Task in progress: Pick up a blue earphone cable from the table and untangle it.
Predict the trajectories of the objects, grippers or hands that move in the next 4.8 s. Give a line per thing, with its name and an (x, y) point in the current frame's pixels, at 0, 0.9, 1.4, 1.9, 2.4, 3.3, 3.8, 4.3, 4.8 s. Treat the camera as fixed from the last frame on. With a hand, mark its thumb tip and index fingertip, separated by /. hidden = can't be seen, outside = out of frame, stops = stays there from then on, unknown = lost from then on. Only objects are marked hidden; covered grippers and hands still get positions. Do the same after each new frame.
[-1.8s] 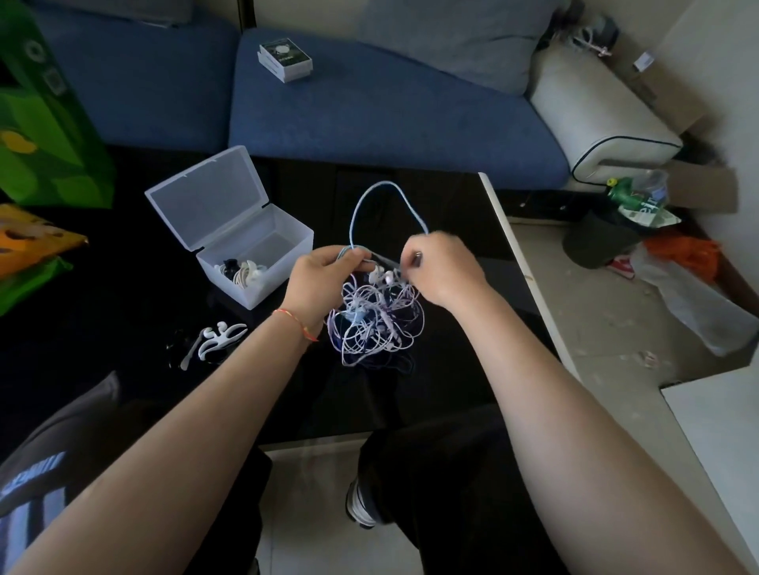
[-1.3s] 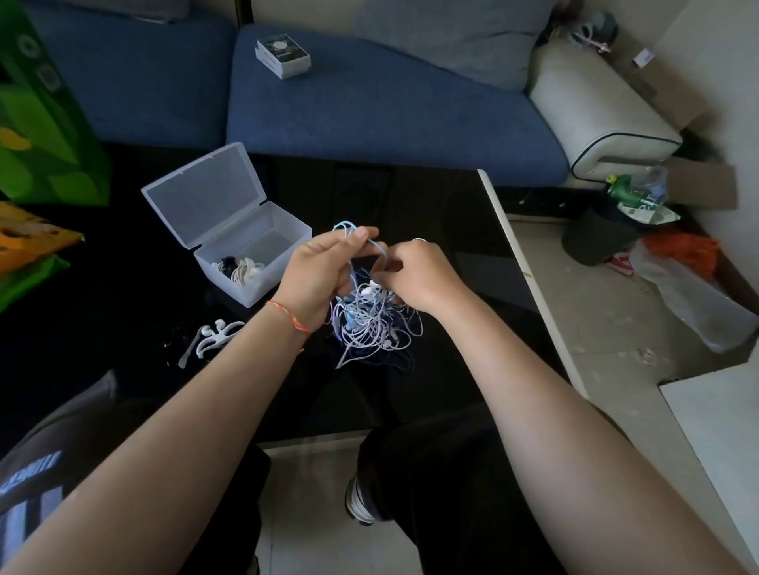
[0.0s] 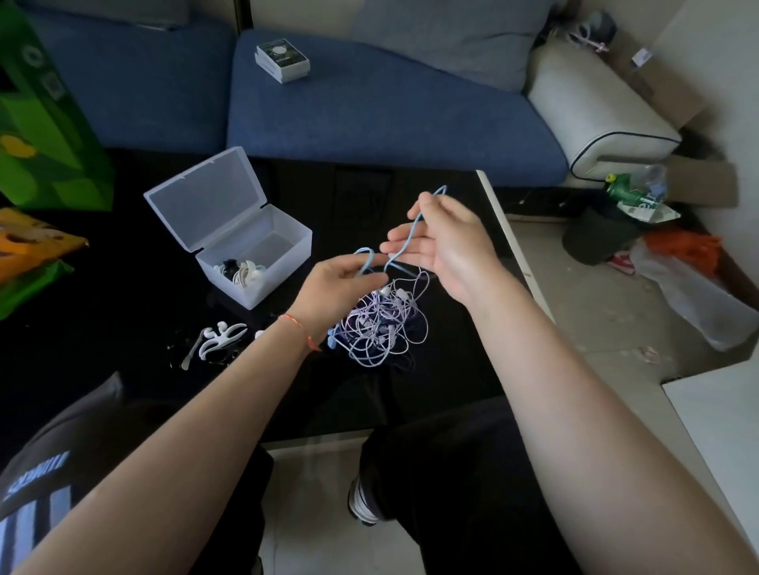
light blue earphones: (391, 258) (340, 250) (368, 242) (362, 243) (361, 229) (379, 248) (337, 248) (348, 263) (356, 260)
tangle of white and purple earphones: (381, 320) (371, 322) (384, 302) (392, 299) (387, 305) (392, 319) (377, 317) (384, 304) (388, 297)
left hand: (382, 278)/(388, 266) (342, 246)/(357, 252) (352, 274)/(366, 273) (345, 278)/(355, 302) (360, 277)/(374, 272) (393, 291)/(391, 276) (356, 262)/(366, 263) (369, 297)/(376, 294) (367, 298)/(363, 294)
right hand: (422, 197)/(410, 218) (372, 277)/(368, 287) (408, 221)/(405, 233) (423, 201)/(424, 225) (412, 202)/(407, 221) (379, 229)/(362, 225) (379, 291)/(370, 296) (386, 263)/(390, 269) (412, 225)/(412, 233)

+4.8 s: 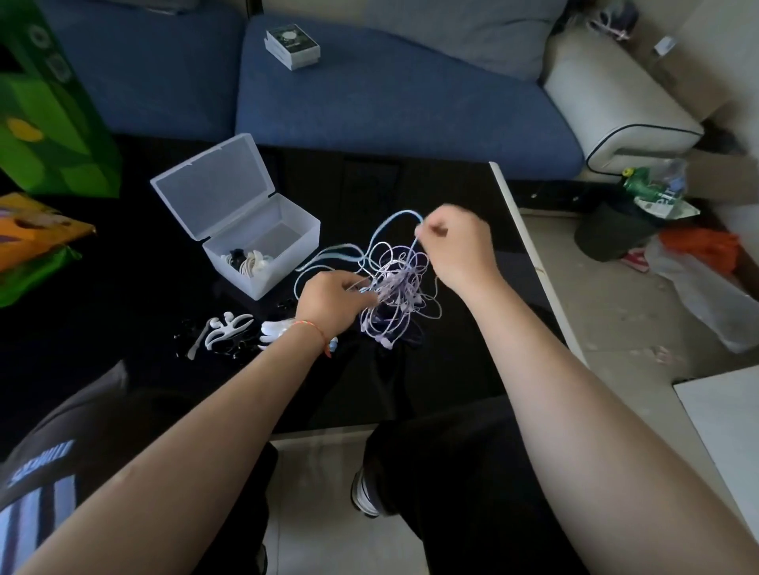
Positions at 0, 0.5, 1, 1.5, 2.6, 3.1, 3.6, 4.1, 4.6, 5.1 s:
light blue earphones: (365, 251) (380, 230) (367, 249) (362, 258) (343, 268) (363, 286) (356, 271) (361, 265) (362, 272) (362, 273)
tangle of white and purple earphones: (397, 290) (396, 295) (395, 292) (396, 295) (377, 310) (391, 287) (377, 292) (381, 305) (387, 309) (384, 314)
left hand: (375, 291)/(371, 287) (365, 280)/(349, 294) (363, 259)/(377, 265) (370, 282)/(372, 297) (350, 282)/(362, 292) (380, 318)/(373, 322) (353, 261)/(338, 279) (371, 282)/(377, 286) (380, 302)/(383, 304) (374, 295)/(374, 304)
right hand: (423, 216)/(423, 224) (438, 199)/(436, 210) (430, 223)/(425, 231) (414, 249)/(404, 255) (376, 280)/(394, 288) (420, 243)/(425, 252) (389, 268)/(400, 269) (390, 271)/(400, 273) (390, 266)/(402, 268) (386, 276)/(397, 277)

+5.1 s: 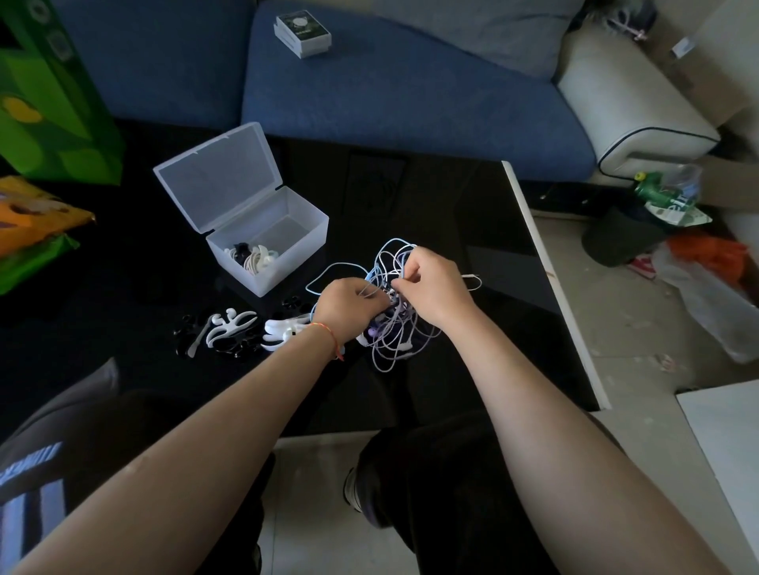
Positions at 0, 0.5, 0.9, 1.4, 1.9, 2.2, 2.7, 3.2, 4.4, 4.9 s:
light blue earphones: (371, 274) (371, 272) (373, 273) (366, 270) (374, 268) (402, 260) (374, 256) (412, 239) (378, 292) (384, 281)
tangle of white and purple earphones: (397, 320) (396, 322) (397, 324) (396, 319) (402, 311) (400, 356) stops
left hand: (383, 297)/(382, 307) (384, 306)/(388, 300) (385, 304)/(386, 303) (378, 297)/(374, 300) (371, 278)/(371, 296) (342, 260)/(354, 291) (357, 255)/(355, 267) (346, 266)/(342, 287) (385, 274)/(400, 292) (385, 273)/(410, 276)
right hand: (397, 278)/(409, 279) (397, 274)/(409, 275) (397, 297)/(401, 300) (395, 284)/(393, 286) (434, 252)/(426, 258) (541, 234)/(561, 226) (401, 238)/(401, 249) (493, 210)/(485, 209) (393, 249)/(388, 254) (396, 234)/(388, 238)

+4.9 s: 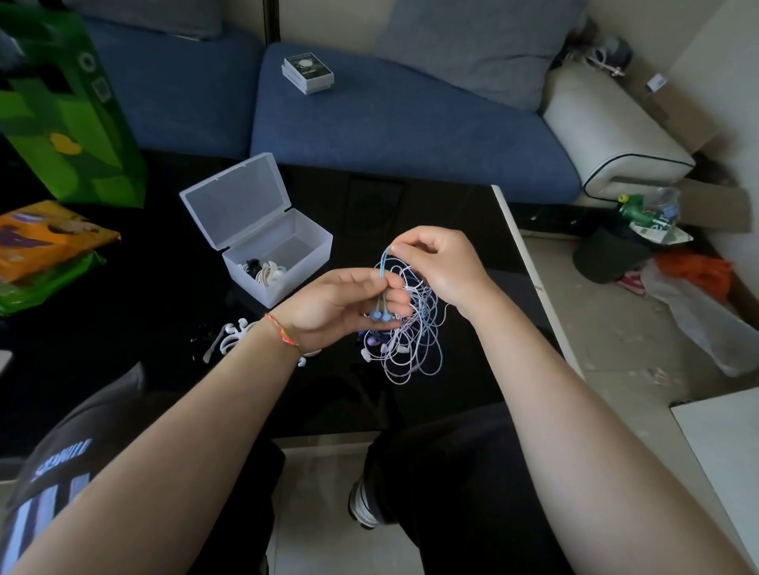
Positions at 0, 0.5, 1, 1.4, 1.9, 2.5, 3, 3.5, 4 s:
light blue earphones: (383, 288) (357, 269) (352, 271) (346, 285) (370, 295) (349, 273) (343, 282) (360, 283) (369, 284)
left hand: (384, 280)/(405, 283) (348, 243)/(367, 233) (339, 245)/(357, 232) (345, 264)/(362, 261) (373, 266)/(382, 277) (336, 242)/(355, 233) (340, 253)/(355, 253) (364, 269)/(380, 274) (379, 282)/(396, 281)
right hand: (393, 248)/(387, 251) (370, 291)/(359, 300) (352, 298)/(357, 318) (362, 292)/(366, 304) (382, 251)/(369, 261) (362, 291)/(357, 301) (365, 285)/(371, 295) (375, 263)/(372, 268) (374, 256)/(375, 260)

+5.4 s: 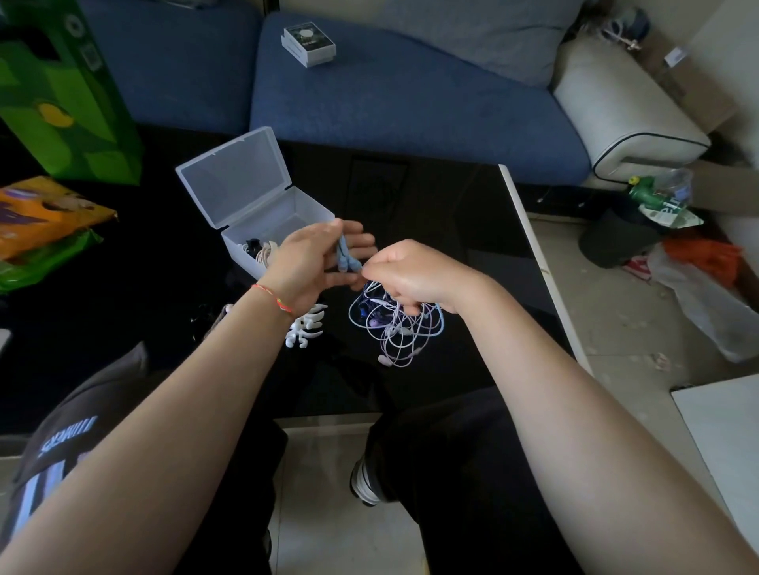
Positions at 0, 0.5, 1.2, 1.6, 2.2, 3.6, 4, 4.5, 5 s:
light blue earphones: (345, 255) (362, 282) (354, 238) (352, 258) (366, 257) (353, 235) (357, 231) (373, 273) (360, 232)
left hand: (339, 224)/(363, 233) (377, 253)/(386, 280) (341, 222)/(361, 210) (349, 234)/(368, 240) (366, 229)/(381, 244) (345, 223)/(365, 210) (356, 233)/(374, 221) (377, 248)/(400, 269) (348, 212)/(371, 202)
right hand: (368, 274)/(361, 296) (385, 260)/(382, 277) (367, 275)/(361, 287) (377, 266)/(371, 277) (393, 230)/(380, 233) (362, 280)/(363, 297) (362, 267)/(371, 287) (388, 227)/(400, 235) (381, 262)/(366, 272)

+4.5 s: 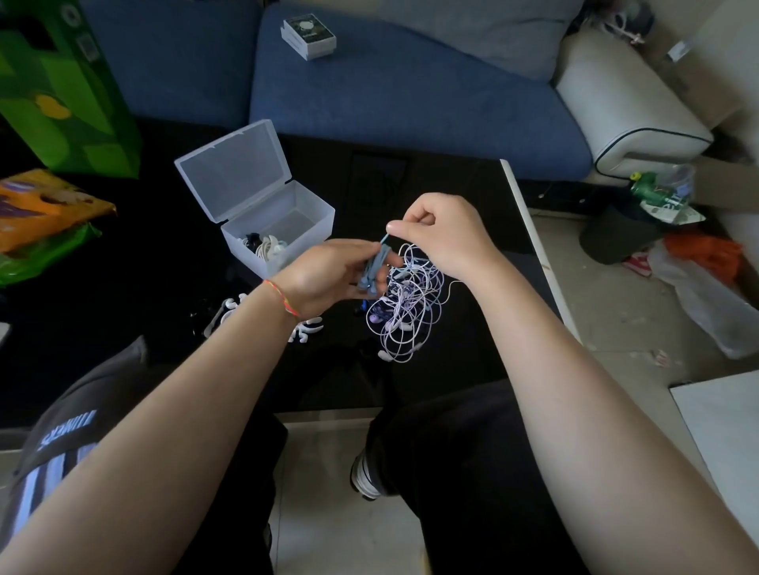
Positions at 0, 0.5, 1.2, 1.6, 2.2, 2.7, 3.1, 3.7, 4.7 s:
light blue earphones: (374, 268) (361, 227) (352, 241) (365, 261) (356, 236) (366, 263) (354, 231) stops
left hand: (378, 243)/(401, 264) (349, 206)/(372, 196) (342, 221)/(365, 224) (368, 238)/(379, 261) (345, 212)/(348, 228) (368, 246)/(381, 276) (339, 210)/(353, 212) (343, 215)/(360, 208) (344, 204)/(367, 208)
right hand: (390, 222)/(402, 230) (382, 257)/(367, 267) (378, 267)/(373, 274) (381, 251)/(379, 250) (429, 214)/(427, 210) (437, 185)/(433, 183) (422, 238)/(411, 240) (368, 270)/(367, 284) (381, 254)/(370, 265)

